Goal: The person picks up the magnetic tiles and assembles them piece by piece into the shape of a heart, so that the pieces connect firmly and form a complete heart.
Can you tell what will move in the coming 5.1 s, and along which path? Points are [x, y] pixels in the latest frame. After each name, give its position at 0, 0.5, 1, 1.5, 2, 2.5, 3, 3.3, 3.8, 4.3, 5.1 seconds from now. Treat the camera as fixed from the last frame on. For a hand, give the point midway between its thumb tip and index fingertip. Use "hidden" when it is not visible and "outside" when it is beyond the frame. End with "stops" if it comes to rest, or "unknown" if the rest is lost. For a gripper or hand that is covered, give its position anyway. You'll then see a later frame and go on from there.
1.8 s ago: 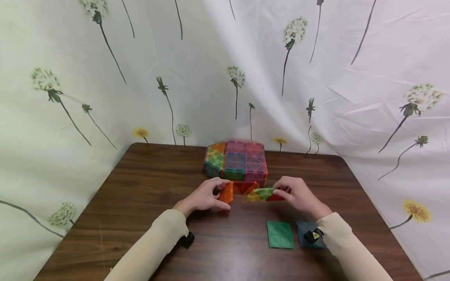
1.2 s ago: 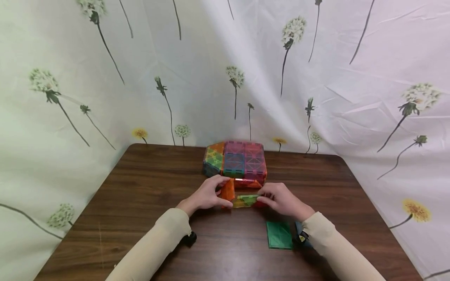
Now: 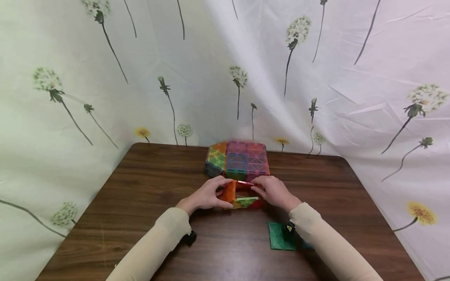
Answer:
green square magnetic tile: [282, 237] [282, 237] [282, 237] [282, 237] [282, 237] [281, 237] [278, 205] [268, 199] [263, 198] stops
right hand: [242, 187] [242, 189] [247, 191] [251, 193] [267, 224] [268, 237] [266, 205] [257, 198] [253, 198] [255, 201] [298, 232]

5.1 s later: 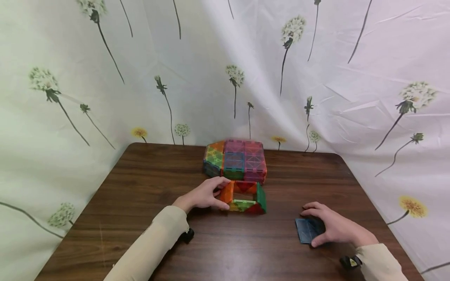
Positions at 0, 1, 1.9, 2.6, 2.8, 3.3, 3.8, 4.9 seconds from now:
blue square magnetic tile: [309, 230] [286, 197] [245, 191] [244, 191] [244, 191] [244, 191] [244, 194] [241, 201]
right hand: [295, 228] [278, 197] [240, 191] [242, 192] [247, 194] [246, 194] [245, 194] [243, 187]

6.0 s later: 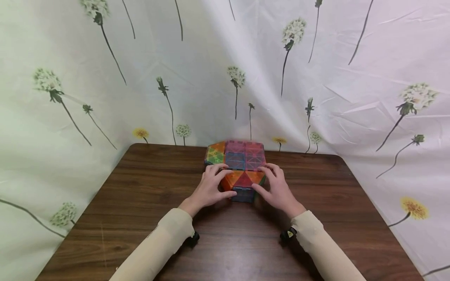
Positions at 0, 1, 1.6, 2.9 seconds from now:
orange-red trapezoid of magnetic tiles: [244, 180] [230, 178] [228, 175] hidden
green square magnetic tile: [262, 183] [242, 195] [238, 195] hidden
blue square magnetic tile: [243, 195] [223, 192] [219, 188] hidden
left hand: [226, 183] [209, 176] [219, 183] unknown
right hand: [247, 177] [241, 184] [256, 163] unknown

